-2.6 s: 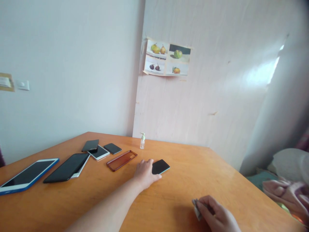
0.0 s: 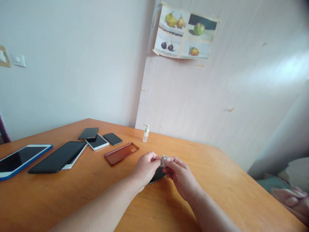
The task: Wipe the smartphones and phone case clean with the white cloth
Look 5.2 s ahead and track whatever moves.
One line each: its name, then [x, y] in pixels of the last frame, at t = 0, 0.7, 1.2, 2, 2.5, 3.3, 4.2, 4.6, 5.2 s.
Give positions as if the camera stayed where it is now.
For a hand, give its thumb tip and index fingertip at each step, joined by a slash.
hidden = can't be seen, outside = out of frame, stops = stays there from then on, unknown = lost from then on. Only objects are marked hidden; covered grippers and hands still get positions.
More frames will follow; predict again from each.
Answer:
black smartphone: [158, 174] [162, 170] [165, 171] [159, 173] [156, 173] [163, 172] [165, 171] [166, 170] [164, 164]
small white cloth: [164, 161] [176, 159] [176, 163] [160, 168] hidden hidden [170, 168] [163, 173] [170, 178]
left hand: [162, 161]/[160, 164] [159, 172]/[152, 162] [160, 183]/[158, 165] [160, 184]/[158, 160] [161, 184]/[158, 159] [162, 184]/[158, 157] [162, 184]/[158, 163] [162, 184]/[158, 165] [162, 179]/[154, 164]
right hand: [168, 161]/[167, 164] [176, 156]/[177, 158] [177, 162]/[176, 164] [166, 170]/[159, 170] [162, 169]/[158, 165] [171, 168]/[169, 163] [175, 178]/[168, 171] [170, 183]/[163, 174] [175, 176]/[170, 176]

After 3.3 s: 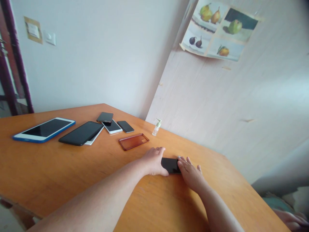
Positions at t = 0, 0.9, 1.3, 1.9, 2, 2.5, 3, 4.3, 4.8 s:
black smartphone: [172, 165] [174, 165] [174, 164] [172, 159] [171, 157] [174, 155] [177, 153] stops
small white cloth: hidden [178, 163] [171, 167] [176, 173] [175, 173] [176, 173] [174, 175] [180, 167] [176, 174]
translucent brown phone case: [134, 141] [134, 141] [134, 141] [134, 141] [134, 141] [134, 141] [131, 141] [160, 179] [163, 179]
left hand: [169, 177]/[167, 152] [168, 177]/[166, 156] [168, 176]/[165, 159] [169, 172]/[162, 157] [169, 170]/[162, 155] [168, 164]/[167, 151] [150, 146]/[147, 143] [160, 165]/[162, 164] [162, 167]/[164, 168]
right hand: [178, 164]/[175, 159] [182, 174]/[174, 166] [177, 177]/[170, 168] [181, 172]/[176, 171] [179, 173]/[172, 173] [179, 170]/[173, 168] [178, 171]/[171, 172] [183, 163]/[182, 166] [174, 176]/[175, 176]

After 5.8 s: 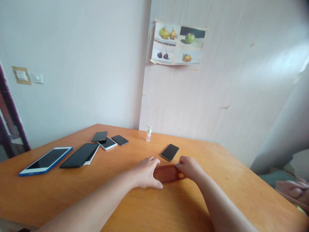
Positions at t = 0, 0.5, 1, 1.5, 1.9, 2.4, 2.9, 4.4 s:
small white cloth: [177, 166] hidden hidden hidden [172, 170] [174, 168] [171, 176] [179, 164]
left hand: [161, 189]/[160, 167] [159, 184]/[159, 162] [159, 185]/[159, 167] [159, 185]/[159, 167] [160, 186]/[160, 166] [160, 185]/[160, 166] [160, 185]/[160, 168] [159, 183]/[160, 169]
right hand: [179, 166]/[180, 167] [163, 170]/[161, 171] [181, 165]/[182, 166] [161, 173]/[157, 176] [174, 173]/[174, 175] [176, 168]/[177, 169] [173, 177]/[175, 178] [181, 164]/[181, 164]

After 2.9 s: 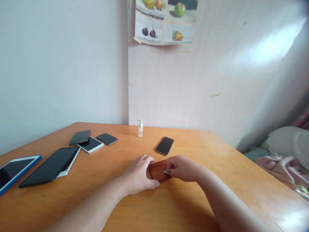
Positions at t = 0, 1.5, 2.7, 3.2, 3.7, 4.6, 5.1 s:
small white cloth: [168, 172] [175, 157] [162, 161] [154, 160] [160, 154] [153, 166] [172, 155]
left hand: [157, 184]/[155, 165] [155, 182]/[156, 167] [158, 165]/[156, 159] [156, 158]/[154, 164] [155, 160]/[155, 161] [156, 181]/[155, 161] [157, 182]/[155, 160]
right hand: [170, 172]/[172, 173] [178, 158]/[178, 157] [166, 161]/[164, 159] [160, 158]/[156, 159] [162, 156]/[159, 158] [159, 165]/[158, 165] [175, 152]/[177, 154]

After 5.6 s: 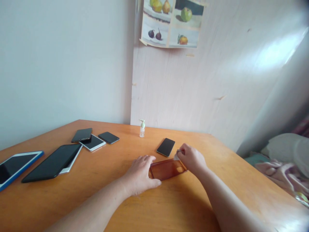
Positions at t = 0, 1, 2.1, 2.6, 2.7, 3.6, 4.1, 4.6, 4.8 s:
small white cloth: [177, 155] [173, 159] [167, 171] [178, 160] [177, 160] [163, 159] [162, 158] [162, 155] [170, 151]
translucent brown phone case: [168, 169] [164, 170] [163, 171] [166, 168] [166, 167] [152, 185] [153, 185] [151, 177] [149, 173]
left hand: [158, 183]/[156, 163] [159, 184]/[156, 163] [160, 185]/[157, 164] [156, 181]/[157, 158] [155, 179]/[158, 157] [158, 165]/[155, 165] [156, 162]/[154, 168] [152, 156]/[149, 162] [150, 154]/[147, 160]
right hand: [180, 152]/[182, 154] [176, 160]/[176, 162] [174, 169]/[174, 171] [183, 156]/[184, 159] [180, 157]/[180, 157] [167, 158]/[164, 158] [167, 158]/[169, 159] [168, 157]/[170, 159] [171, 152]/[173, 155]

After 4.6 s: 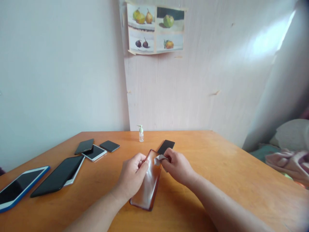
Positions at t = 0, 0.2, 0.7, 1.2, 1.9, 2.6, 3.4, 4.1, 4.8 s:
small white cloth: [160, 158] [168, 152] [160, 177] [158, 179] [169, 155] [156, 162] [155, 164] [154, 164] [174, 147]
translucent brown phone case: [148, 180] [146, 177] [145, 173] [145, 173] [157, 187] [157, 187] [157, 187] [157, 187] [162, 183]
left hand: [149, 160]/[147, 166] [146, 158]/[145, 164] [144, 157]/[142, 163] [144, 157]/[143, 163] [156, 168]/[155, 161] [154, 162]/[152, 167] [156, 167]/[156, 169] [156, 169]/[154, 167] [166, 203]/[162, 170]
right hand: [167, 159]/[168, 161] [169, 153]/[171, 156] [154, 164]/[161, 174] [154, 167]/[160, 174] [170, 152]/[169, 153] [161, 163]/[160, 161] [159, 162]/[158, 160] [155, 162]/[159, 166] [175, 146]/[176, 149]

